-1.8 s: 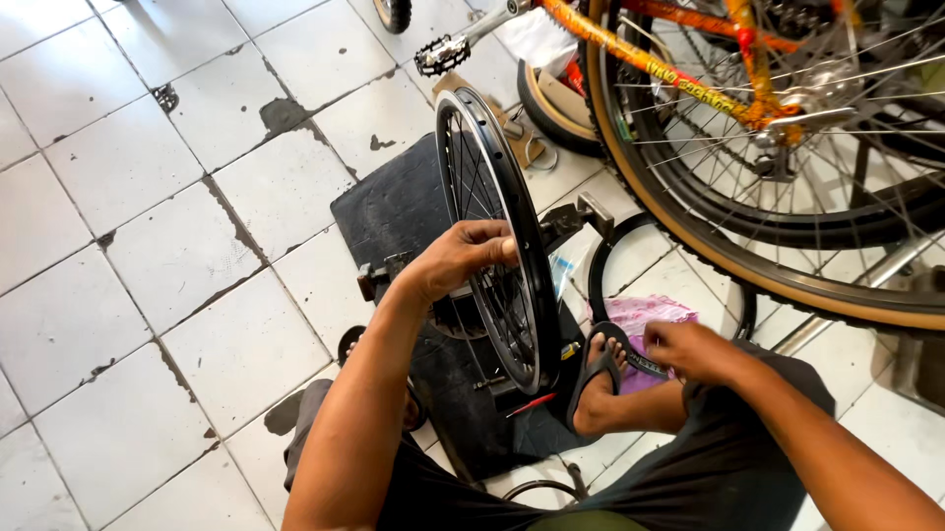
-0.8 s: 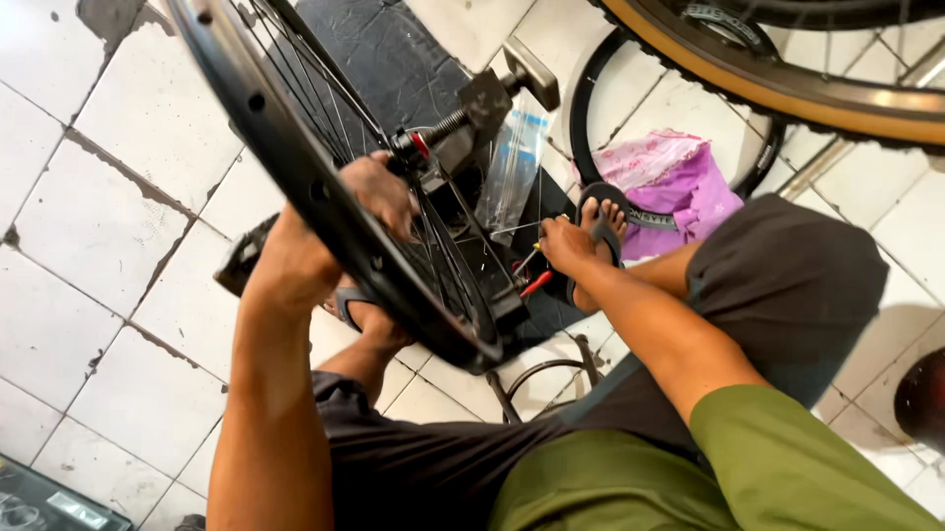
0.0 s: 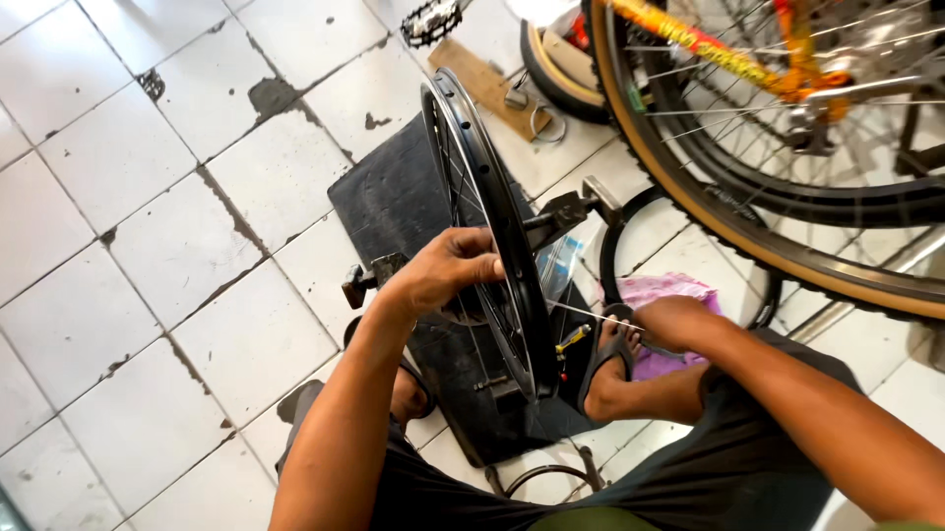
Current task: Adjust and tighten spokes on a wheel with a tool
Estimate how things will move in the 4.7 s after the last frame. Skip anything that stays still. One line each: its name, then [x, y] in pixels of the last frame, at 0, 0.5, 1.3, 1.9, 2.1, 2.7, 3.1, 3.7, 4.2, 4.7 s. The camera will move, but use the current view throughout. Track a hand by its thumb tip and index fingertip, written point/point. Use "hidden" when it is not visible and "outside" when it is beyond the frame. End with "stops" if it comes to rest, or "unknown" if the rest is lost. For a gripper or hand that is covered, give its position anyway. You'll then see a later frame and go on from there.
black bicycle wheel without tire: [490, 236] [490, 249] [489, 247] [490, 246] [489, 246] [490, 247] [485, 255] stops
long silver spoke: [598, 316] [856, 273] [775, 358] [774, 382] [759, 386] [708, 434] [745, 422] [753, 338] [715, 269] [714, 257]
left hand: [514, 274]/[514, 269] [523, 284]/[513, 285] [526, 295]/[515, 296] [524, 292]/[512, 293] [524, 291]/[510, 293] [525, 287]/[513, 291] [530, 291]/[516, 293] [532, 278]/[526, 284] [523, 258]/[529, 246] [518, 261]/[523, 255]
right hand: [649, 335]/[647, 331] [678, 315]/[672, 303] [559, 332]/[554, 320] [560, 333]/[556, 323] [558, 335]/[554, 325] [543, 342]/[552, 337] [544, 332]/[554, 330] [548, 310]/[558, 307] [532, 281]/[530, 273] [524, 287]/[515, 273]

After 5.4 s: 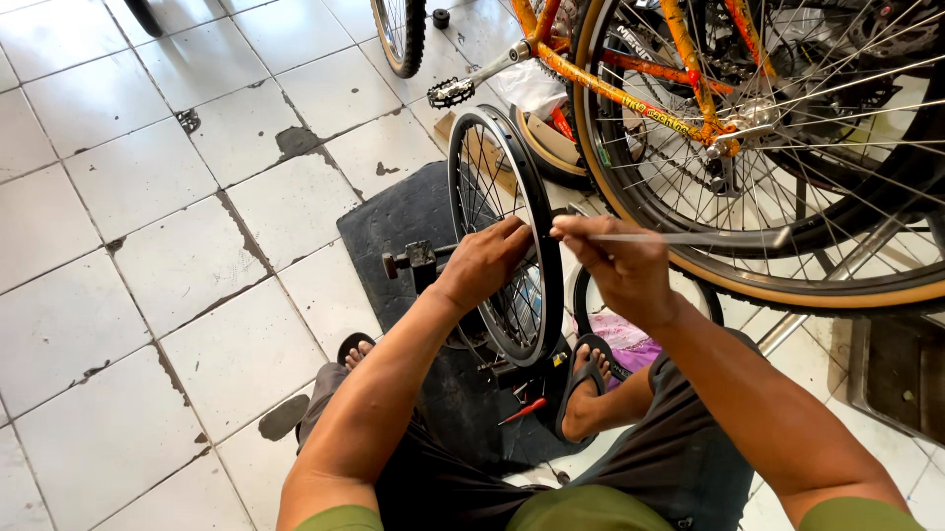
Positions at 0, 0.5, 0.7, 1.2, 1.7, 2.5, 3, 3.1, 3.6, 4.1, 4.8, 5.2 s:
black bicycle wheel without tire: [505, 236] [505, 238] [506, 237] [514, 231] [536, 237] [523, 212] [509, 232] stops
long silver spoke: [667, 239] [671, 199] [704, 203] [621, 234] [549, 393] hidden hidden hidden hidden hidden hidden hidden
red screwdriver: [526, 410] [526, 410] [526, 410] [526, 410] [526, 410] [520, 418] [595, 324] [621, 293] [639, 266] [612, 246] [604, 243] [586, 238]
left hand: [530, 243]/[531, 239] [531, 241]/[530, 238] [531, 241]/[528, 241] [529, 251]/[534, 248] [531, 237]/[545, 229] [519, 219]/[536, 217] [526, 232]/[526, 228] [535, 243]/[531, 242] [527, 255]/[547, 229] [532, 251]/[532, 251] stops
right hand: [561, 236]/[552, 225] [577, 230]/[557, 204] [590, 227]/[569, 202] [599, 254]/[588, 250] [541, 405]/[545, 411] [534, 404]/[527, 396] [603, 332]/[601, 320] [627, 303]/[626, 291] [637, 282]/[657, 250] [599, 259]/[621, 230] [593, 256]/[606, 228] [579, 245]/[590, 232]

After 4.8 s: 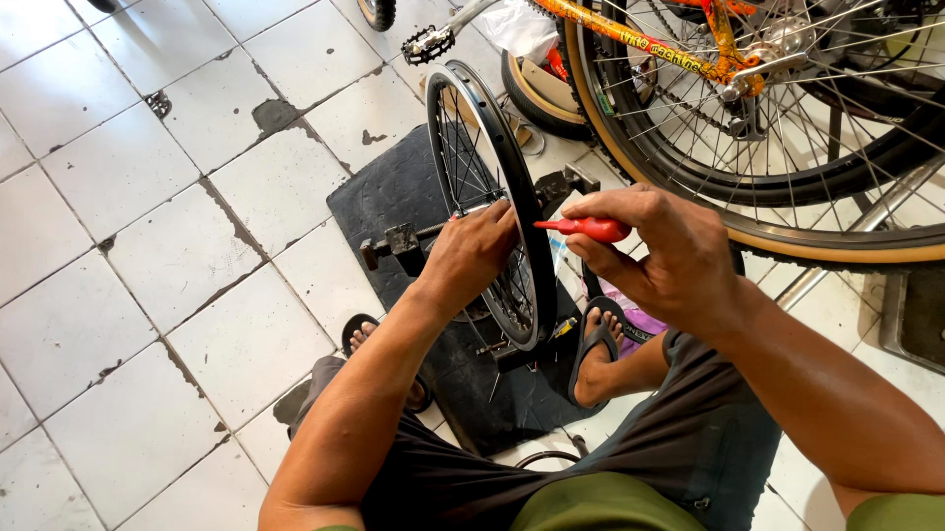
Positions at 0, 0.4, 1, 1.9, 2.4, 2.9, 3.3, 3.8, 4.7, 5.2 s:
black bicycle wheel without tire: [490, 207] [490, 207] [489, 208] [490, 207] [491, 207] [489, 208] [489, 207] [489, 207] [491, 207] [515, 229]
red screwdriver: [585, 227] [560, 227] [546, 231] [561, 224] [559, 225] [547, 236] [539, 232] [540, 236] [582, 232] [595, 299]
left hand: [521, 226]/[520, 224] [521, 225]/[519, 224] [519, 223]/[520, 221] [520, 223]/[521, 222] [519, 223]/[519, 224] [520, 224]/[520, 221] [520, 223]/[519, 223] [520, 225]/[521, 223] [516, 227]/[522, 223] [516, 228]/[542, 208]
right hand: [573, 243]/[585, 210] [553, 234]/[566, 216] [551, 237]/[550, 210] [560, 203]/[585, 214] [558, 210]/[583, 219] [547, 232]/[569, 223] [544, 232]/[566, 221] [552, 232]/[558, 217] [591, 232]/[583, 227] [587, 324]/[588, 324]

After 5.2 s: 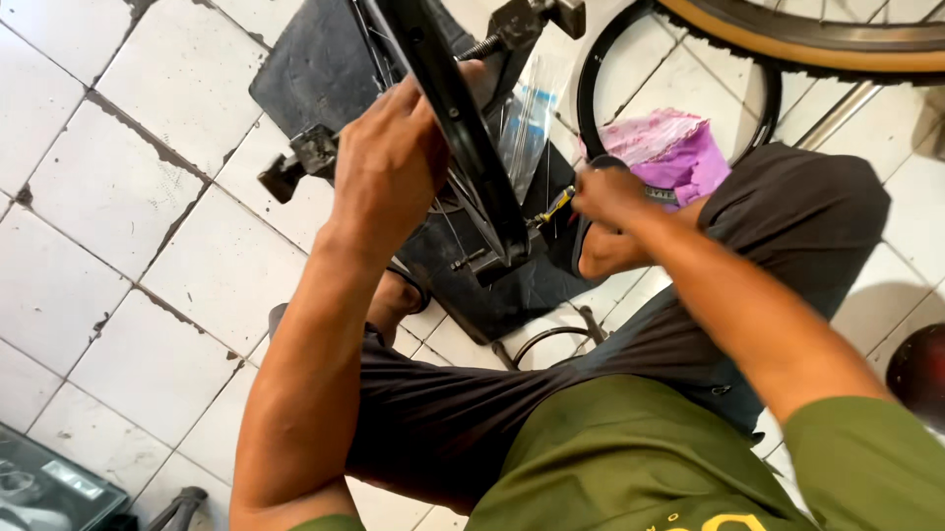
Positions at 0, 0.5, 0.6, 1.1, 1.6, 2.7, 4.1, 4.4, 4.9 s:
black bicycle wheel without tire: [443, 111] [387, 62] [379, 51] [391, 71] [407, 76] [402, 89] stops
long silver spoke: hidden hidden hidden [509, 240] [700, 40] [722, 148] [663, 164] [625, 211] outside
red screwdriver: [580, 174] [540, 278] [553, 279] stops
left hand: [447, 107]/[474, 71] [431, 127]/[452, 93] [443, 142]/[447, 100] [441, 141]/[455, 98] [438, 118]/[463, 69] [452, 118]/[449, 110] [456, 115]/[444, 117] stops
right hand: [578, 196]/[580, 195] [528, 260]/[533, 254] [510, 247]/[515, 249] [515, 227]/[516, 233] [692, 55]/[679, 37] [514, 164]/[509, 144] [460, 175]/[482, 165] [461, 198]/[445, 177] [706, 49]/[665, 8]

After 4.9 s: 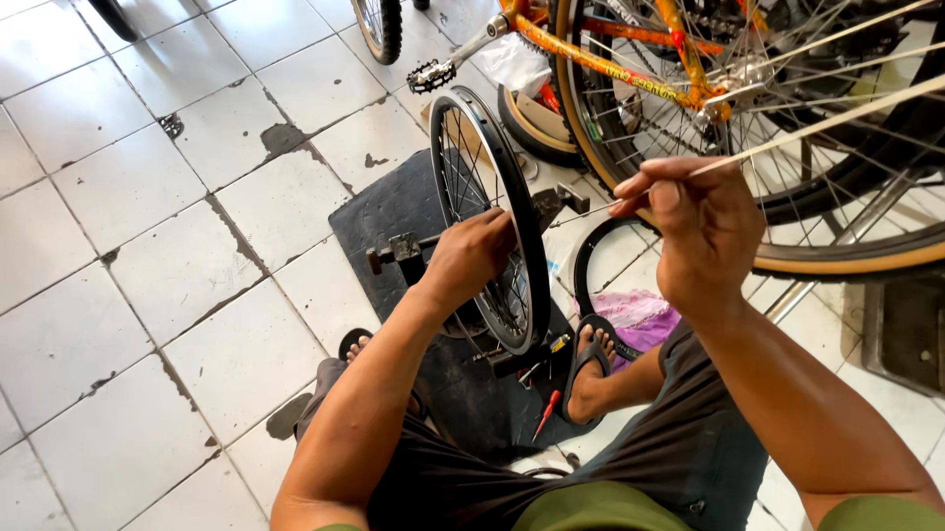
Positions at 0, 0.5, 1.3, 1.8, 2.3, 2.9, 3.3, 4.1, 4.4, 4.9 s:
long silver spoke: [746, 155] [802, 230] [719, 268] [740, 257] [736, 284] [660, 335] [595, 270] hidden hidden [545, 380]
left hand: [520, 234]/[509, 235] [533, 308]/[537, 286] [571, 352]/[586, 379] [570, 343]/[586, 366] [550, 325]/[565, 344] [596, 318]/[593, 346] [547, 279]/[547, 270] [520, 204]/[500, 189] [514, 201]/[496, 189] [517, 202]/[492, 183]
right hand: [662, 189]/[647, 178] [672, 268]/[656, 261] [652, 299]/[633, 284] [678, 273]/[660, 239] [677, 296]/[653, 281] [579, 339]/[577, 323] [558, 285]/[559, 293] [505, 408]/[509, 414] [507, 403]/[508, 407] [560, 310]/[557, 321]

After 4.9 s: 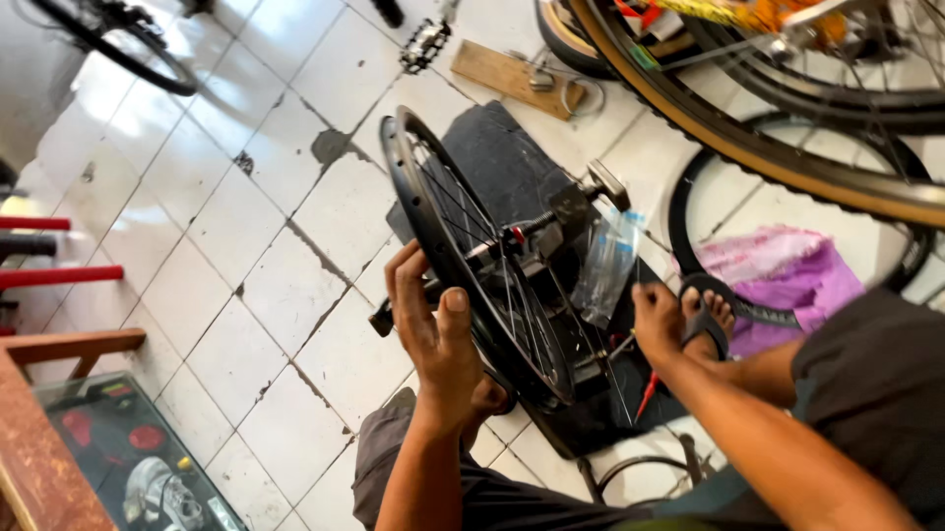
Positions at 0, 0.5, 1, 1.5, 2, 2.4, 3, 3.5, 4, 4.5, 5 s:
black bicycle wheel without tire: [477, 258] [474, 259] [467, 257] [480, 248] [470, 252] [462, 257] stops
left hand: [453, 296]/[441, 250] [460, 309]/[447, 264] [450, 302]/[441, 263] [432, 262]/[433, 237] [416, 267]/[430, 249] [389, 249]/[384, 233] [398, 243]/[389, 237] [403, 292]/[416, 303] [420, 259]/[414, 272] [412, 258]/[407, 261] [391, 263]/[399, 264]
right hand: [635, 289]/[635, 299] [440, 238]/[429, 232] [442, 211]/[463, 250] [455, 240]/[488, 272] [429, 254]/[457, 260] [471, 223]/[480, 230] [508, 249]/[512, 246] stops

